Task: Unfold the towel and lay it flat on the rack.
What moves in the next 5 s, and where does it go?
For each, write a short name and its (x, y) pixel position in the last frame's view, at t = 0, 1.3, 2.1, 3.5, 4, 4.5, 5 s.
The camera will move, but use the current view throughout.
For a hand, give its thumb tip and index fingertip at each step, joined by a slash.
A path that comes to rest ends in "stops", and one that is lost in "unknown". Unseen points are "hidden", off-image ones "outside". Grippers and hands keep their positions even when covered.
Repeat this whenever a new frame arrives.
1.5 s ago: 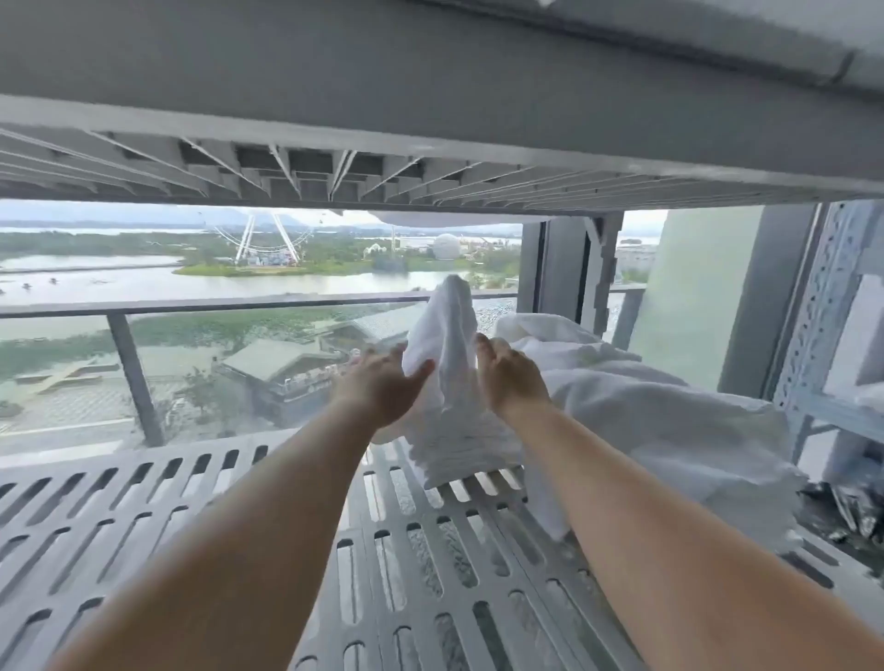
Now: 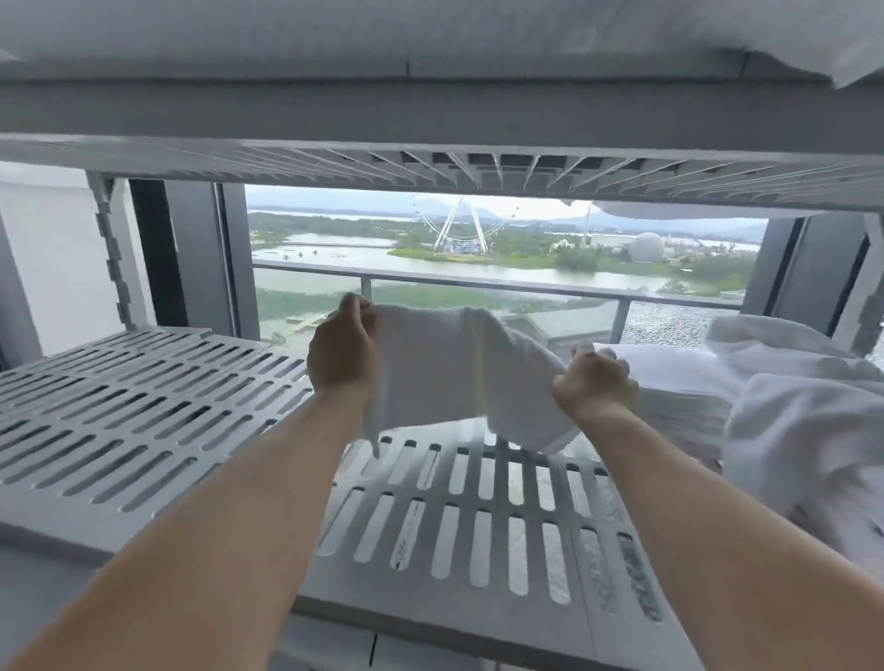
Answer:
white towel: (456, 371) (417, 402) stops
crumpled white towel: (801, 408) (801, 408) outside (876, 446) (762, 476) (701, 460) (604, 431)
left hand: (361, 315)/(366, 310) (616, 383)/(606, 371) (853, 413)/(828, 383) (695, 364)/(693, 356) (581, 386)/(585, 379) (558, 312)/(570, 311) (499, 285)/(512, 285)
right hand: (570, 378)/(579, 359) (744, 400)/(726, 384) (816, 360)/(826, 354) (807, 313)/(800, 315) (709, 354)/(706, 348) (669, 321)/(667, 323) (586, 284)/(590, 290)

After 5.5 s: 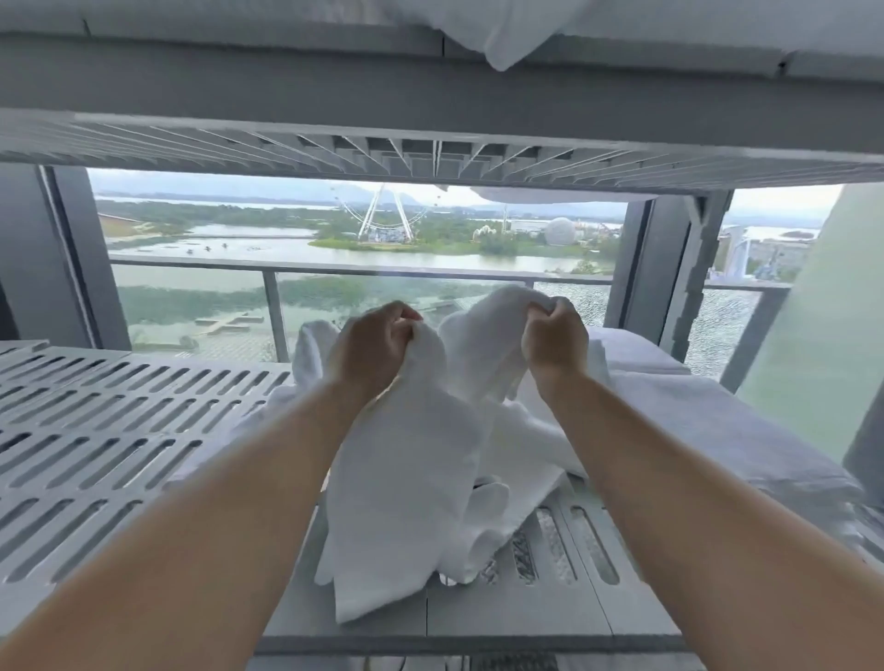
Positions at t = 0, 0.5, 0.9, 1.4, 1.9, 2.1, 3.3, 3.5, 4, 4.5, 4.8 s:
white towel: (307, 367) (307, 367) (307, 367) (307, 367) (308, 387) (307, 389) (202, 363) (198, 388) (190, 400) (143, 399) (134, 422)
crumpled white towel: (449, 436) (481, 436) (466, 464) (463, 459) (492, 424) stops
left hand: (407, 323)/(418, 323) (453, 345)/(465, 341) (436, 395)/(430, 366) (339, 388)/(329, 351) (269, 391)/(281, 338) (294, 401)/(277, 364) (123, 334)/(163, 328) (119, 386)/(172, 380) (92, 429)/(118, 393) (10, 387)/(40, 367) outside/(59, 426)
right hand: (541, 307)/(534, 312) (576, 307)/(569, 311) (508, 315)/(503, 297) (419, 382)/(441, 379) (349, 375)/(372, 363) (327, 382)/(362, 347) (278, 370)/(279, 369) (280, 400)/(278, 396) (258, 428)/(276, 419) (261, 390)/(260, 388) (260, 438)/(255, 433)

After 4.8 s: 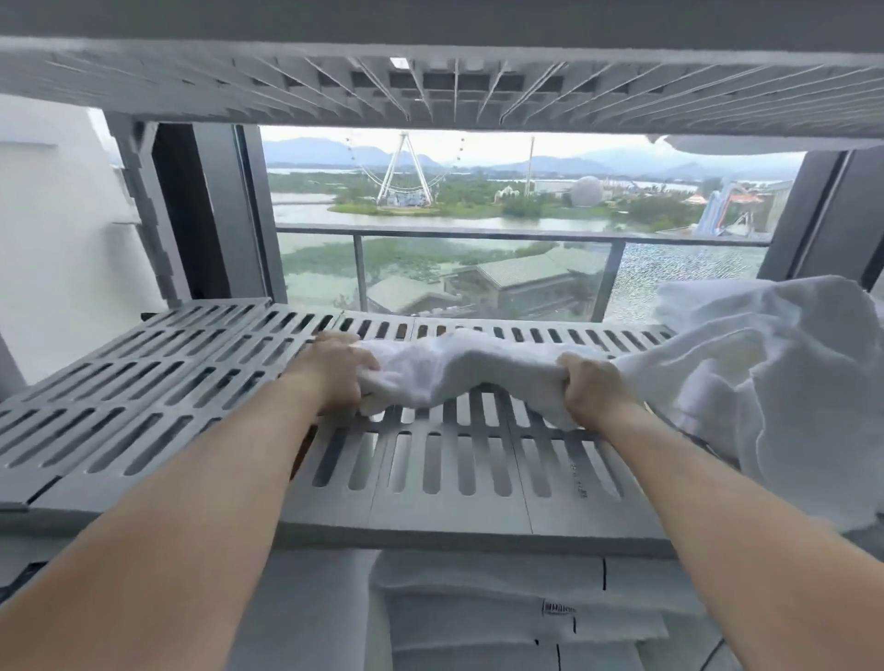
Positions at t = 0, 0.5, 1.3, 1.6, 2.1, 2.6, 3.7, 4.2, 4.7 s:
white towel: (463, 367) (435, 360) (495, 357) (506, 333) (476, 330) (434, 367) (496, 266) (447, 379) (449, 424)
left hand: (347, 390)/(377, 371) (403, 327)/(409, 327) (401, 376)/(386, 364) (385, 354)/(375, 347) (409, 358)/(385, 346) (424, 394)/(413, 382) (402, 269)/(383, 264) (412, 387)/(376, 407) (388, 403)/(378, 412)
right hand: (579, 382)/(564, 379) (572, 360)/(568, 387) (539, 381)/(549, 365) (528, 334)/(540, 319) (557, 348)/(554, 344) (575, 373)/(570, 357) (578, 274)/(569, 257) (594, 410)/(561, 387) (603, 421)/(590, 400)

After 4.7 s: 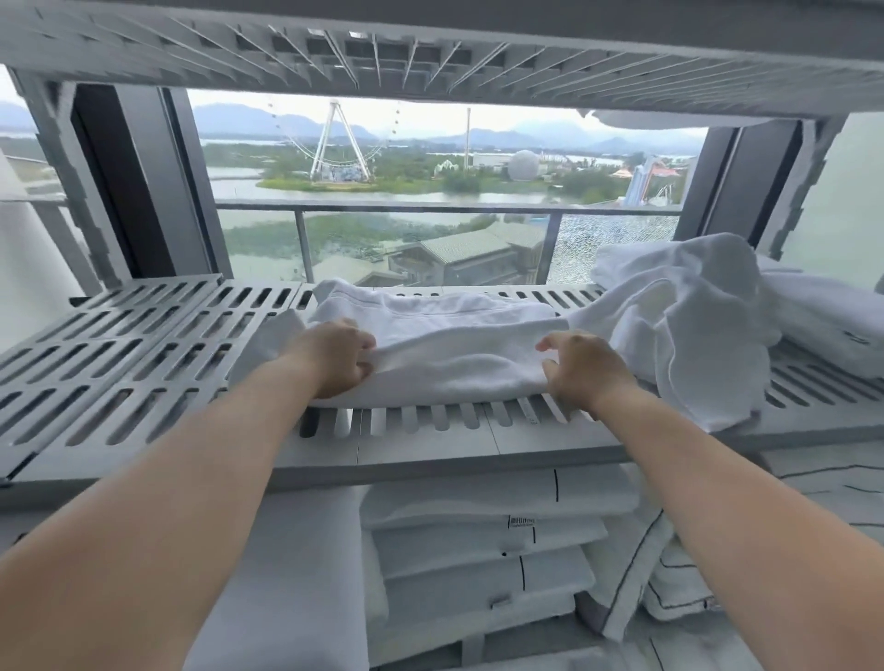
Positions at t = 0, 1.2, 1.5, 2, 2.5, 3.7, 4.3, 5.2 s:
white towel: (439, 346) (433, 363) (432, 410) (434, 413) (398, 407) (354, 382) (333, 382) (355, 376)
left hand: (363, 361)/(355, 368) (254, 395)/(263, 414) (252, 471)/(261, 489) (303, 406)/(282, 435) (270, 318)/(263, 321) (259, 309)/(258, 300) (279, 310)/(266, 322) (264, 312)/(254, 312)
right hand: (551, 361)/(540, 346) (590, 370)/(579, 367) (650, 465)/(618, 458) (602, 431)/(577, 415) (420, 303)/(412, 307) (333, 302)/(326, 301) (290, 303)/(299, 301) (313, 299)/(312, 303)

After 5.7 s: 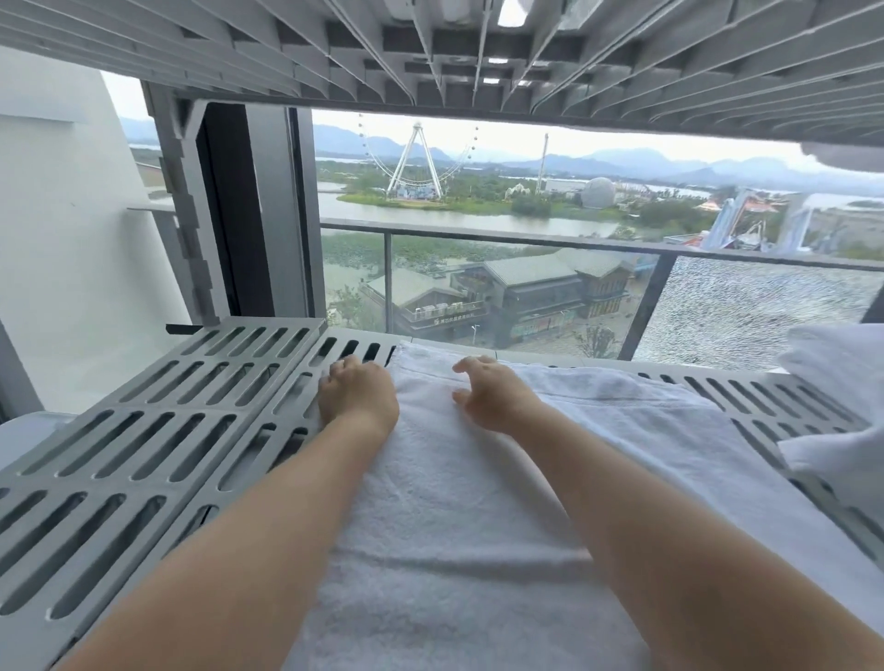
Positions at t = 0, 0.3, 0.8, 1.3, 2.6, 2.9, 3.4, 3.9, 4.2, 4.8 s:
white towel: (511, 498) (539, 513) (564, 511) (550, 501) (544, 494) (539, 496) (545, 484) (547, 492) (563, 510) (569, 546)
left hand: (369, 387)/(365, 376) (499, 405)/(491, 378) (592, 410)/(571, 395) (628, 406)/(600, 381) (643, 396)/(599, 367) (640, 394)/(600, 367) (637, 399)/(603, 374) (636, 399)/(602, 374) (626, 396)/(601, 394) (591, 469)/(559, 453)
right hand: (459, 390)/(457, 366) (539, 411)/(535, 400) (708, 404)/(703, 406) (687, 393)/(665, 390) (685, 384)/(676, 384) (701, 363)/(691, 343) (698, 388)/(680, 389) (680, 374)/(676, 378) (662, 382)/(659, 390) (631, 473)/(624, 452)

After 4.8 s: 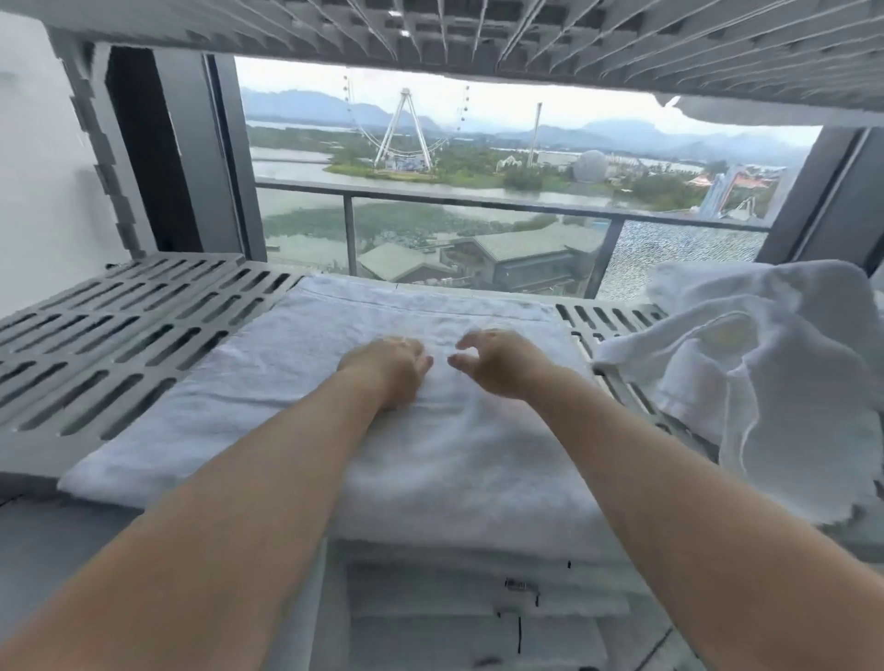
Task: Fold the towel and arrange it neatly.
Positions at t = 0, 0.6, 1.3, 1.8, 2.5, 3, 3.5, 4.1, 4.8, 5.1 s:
white towel: (407, 415) (388, 406) (402, 433) (382, 391) (418, 358) (412, 357) (418, 357) (415, 357) (422, 382) (425, 383)
left hand: (426, 355)/(415, 350) (357, 419)/(338, 381) (249, 506)/(287, 467) (198, 367)/(220, 375) (305, 323)/(315, 326) (312, 306)/(317, 316) (320, 318)/(328, 325) (322, 318)/(330, 318) (360, 295)/(377, 290) (365, 286)/(376, 289)
right hand: (452, 355)/(461, 346) (469, 433)/(517, 396) (536, 544)/(510, 498) (582, 397)/(578, 397) (554, 363)/(550, 361) (496, 327)/(515, 352) (520, 328)/(533, 354) (516, 344)/(532, 355) (489, 303)/(485, 299) (487, 303)/(486, 301)

